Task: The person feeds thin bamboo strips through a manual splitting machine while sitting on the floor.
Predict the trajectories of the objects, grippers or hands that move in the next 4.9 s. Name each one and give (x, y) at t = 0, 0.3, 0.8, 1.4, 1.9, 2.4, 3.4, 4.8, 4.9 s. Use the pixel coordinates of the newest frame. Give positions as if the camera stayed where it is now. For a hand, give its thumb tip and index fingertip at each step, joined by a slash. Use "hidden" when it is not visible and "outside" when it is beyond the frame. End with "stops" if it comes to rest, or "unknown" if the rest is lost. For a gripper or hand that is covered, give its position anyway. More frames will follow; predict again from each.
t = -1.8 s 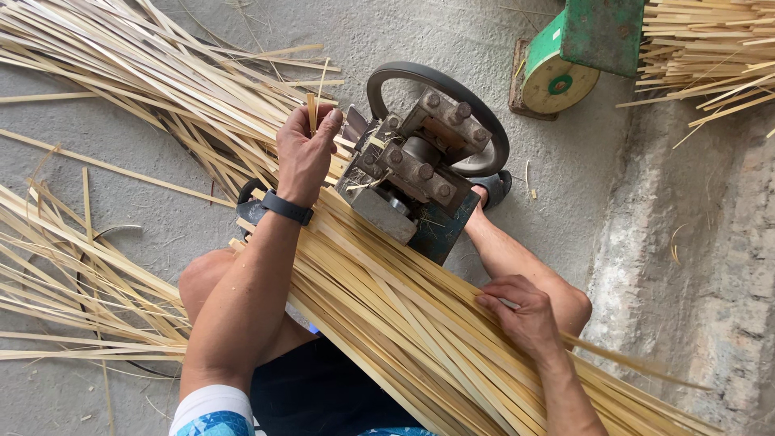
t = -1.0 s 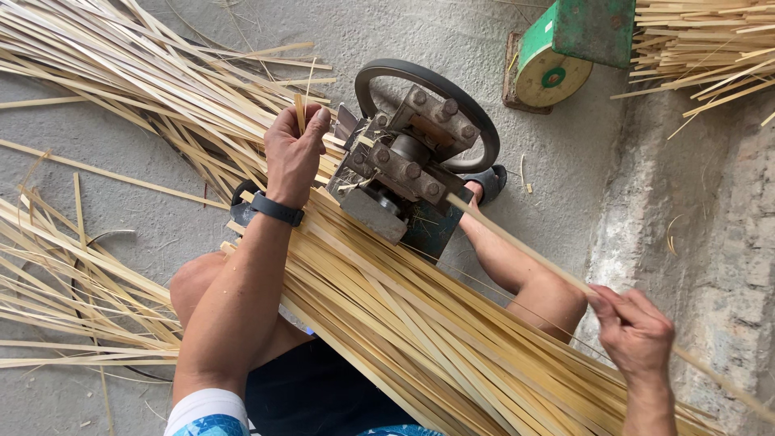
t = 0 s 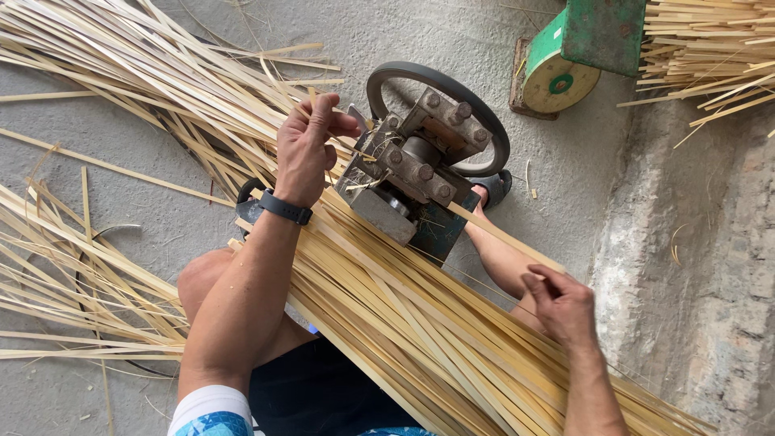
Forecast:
bunch of bamboo strips: (312, 102) (269, 85) (284, 99) (295, 108) (296, 111) (293, 111) (293, 113) (299, 111) (300, 109)
thin bamboo strip: hidden (568, 321) (603, 309) (498, 255) hidden hidden hidden hidden hidden
thin bamboo strip: hidden hidden hidden hidden (518, 323) (570, 311) (508, 254) hidden hidden
left hand: (320, 99)/(335, 105) (270, 85)/(297, 83) (295, 88)/(312, 100) (318, 97)/(326, 109) (319, 100)/(327, 113) (318, 101)/(326, 111) (318, 98)/(327, 110) (324, 100)/(334, 113) (324, 100)/(333, 111)
right hand: (523, 279)/(527, 270) (509, 291)/(509, 286) (520, 257)/(523, 258) (507, 264)/(504, 263) (484, 308)/(482, 297) (581, 318)/(579, 312) (539, 282)/(546, 274) (505, 253)/(513, 239) (494, 259)/(508, 238)

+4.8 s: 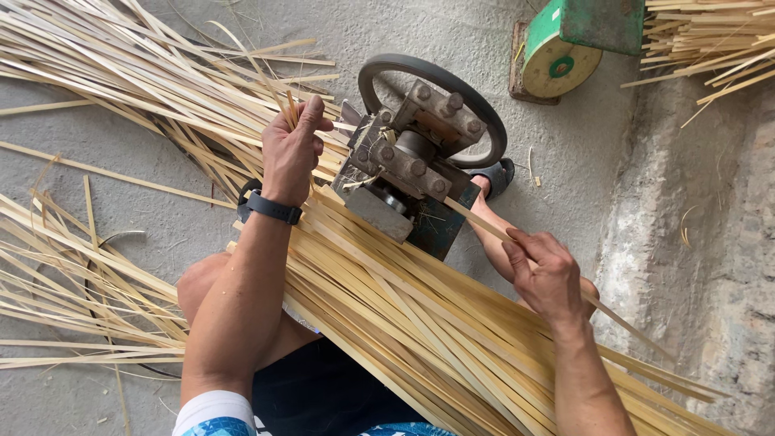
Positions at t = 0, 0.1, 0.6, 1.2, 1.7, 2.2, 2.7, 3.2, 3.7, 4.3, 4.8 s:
thin bamboo strip: (557, 274) (567, 269) (484, 213) hidden hidden hidden hidden hidden hidden hidden hidden
thin bamboo strip: hidden hidden hidden (612, 296) (576, 297) (595, 293) (570, 278) (507, 223) hidden hidden hidden
thin bamboo strip: hidden hidden hidden hidden (576, 306) (588, 304) (563, 292) (592, 297) (614, 306) (562, 266) hidden
thin bamboo strip: hidden hidden hidden hidden hidden hidden hidden hidden hidden (575, 336) (601, 293)
right hand: (506, 247)/(513, 232) (495, 253)/(508, 231) (475, 285)/(476, 280) (582, 285)/(590, 278) (570, 292)/(569, 289) (561, 272)/(566, 273) (528, 260)/(535, 265) (586, 269)/(588, 279) (545, 238)/(557, 272) (473, 284)/(474, 275) (590, 295)/(594, 290)

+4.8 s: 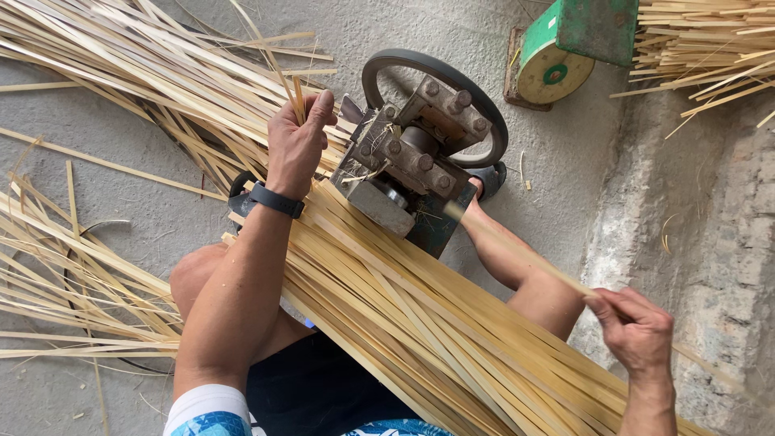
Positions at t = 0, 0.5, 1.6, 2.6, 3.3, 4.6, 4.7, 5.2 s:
bunch of bamboo strips: (298, 101) (288, 97) (251, 87) (278, 91) (292, 96) (286, 91) (262, 91) (295, 101)
thin bamboo strip: (593, 294) (600, 309) (293, 96) hidden hidden hidden hidden hidden
thin bamboo strip: hidden hidden (552, 329) (600, 301) (359, 134) hidden hidden hidden
thin bamboo strip: hidden hidden hidden hidden hidden (541, 265) (535, 264) (352, 130)
left hand: (327, 95)/(332, 106) (305, 87)/(323, 100) (267, 72)/(289, 76) (299, 83)/(315, 99) (314, 88)/(335, 95) (318, 92)/(316, 88) (321, 90)/(299, 88) (347, 108)/(327, 106)
right hand: (583, 296)/(587, 290) (520, 257)/(527, 246) (503, 303)/(505, 289) (561, 275)/(563, 271) (502, 278)/(514, 258) (525, 259)/(531, 249) (527, 263)/(533, 253) (485, 302)/(487, 295)

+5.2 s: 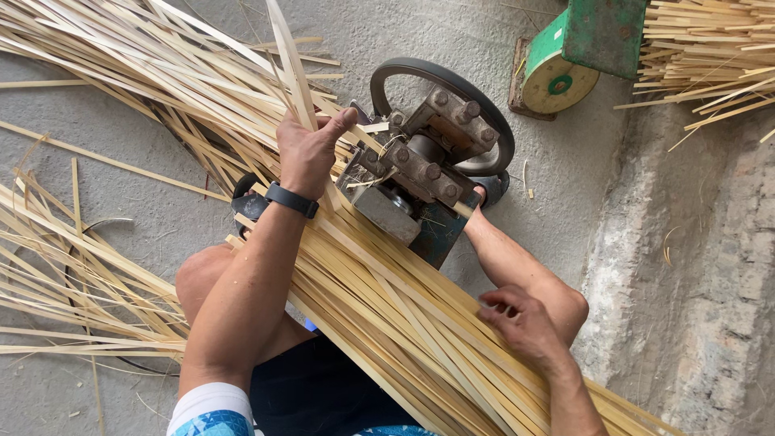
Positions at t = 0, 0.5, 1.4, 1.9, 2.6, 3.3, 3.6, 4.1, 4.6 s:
bunch of bamboo strips: (302, 102) (237, 84) (263, 86) (298, 93) (299, 102) (295, 96) (296, 96) (302, 98) (304, 101)
thin bamboo strip: hidden (499, 322) (600, 309) (557, 283) hidden hidden hidden hidden hidden
thin bamboo strip: hidden hidden hidden hidden (532, 320) (606, 311) (569, 300) (512, 242) hidden
left hand: (354, 110)/(333, 108) (257, 76)/(257, 68) (279, 72)/(306, 87) (338, 101)/(339, 99) (313, 90)/(331, 95) (323, 90)/(333, 101) (332, 95)/(337, 99) stops
right hand: (485, 306)/(488, 299) (483, 315)/(485, 307) (617, 317)/(620, 323) (545, 279)/(549, 280) (489, 304)/(489, 299) (524, 265)/(535, 254) (505, 256)/(511, 242) (511, 292)/(526, 274) (510, 328)/(512, 324)

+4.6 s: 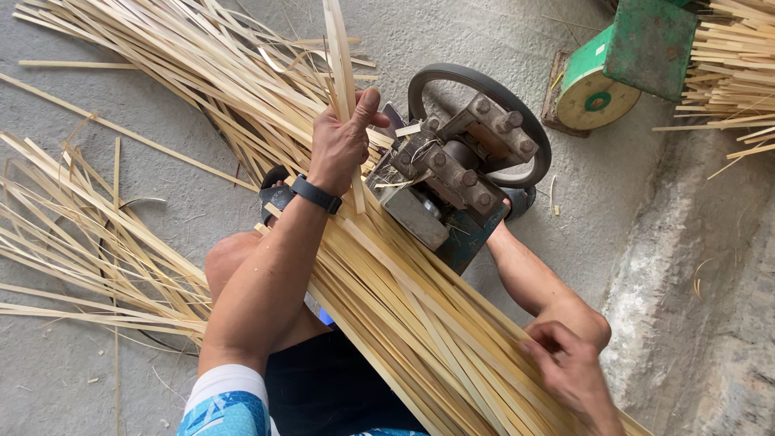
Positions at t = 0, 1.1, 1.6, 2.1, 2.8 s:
bunch of bamboo strips: (345, 97) (338, 87) (339, 88) (309, 82) (317, 91)
thin bamboo strip: (533, 349) (619, 329) (620, 328) (556, 284) hidden
left hand: (371, 93)/(378, 102) (368, 88)/(373, 96) (370, 90)/(374, 98) (348, 81)/(345, 80) (340, 98)/(343, 89)
right hand: (526, 343)/(529, 339) (590, 309)/(603, 310) (572, 296)/(587, 297) (565, 296)/(572, 289) (499, 322)/(499, 311)

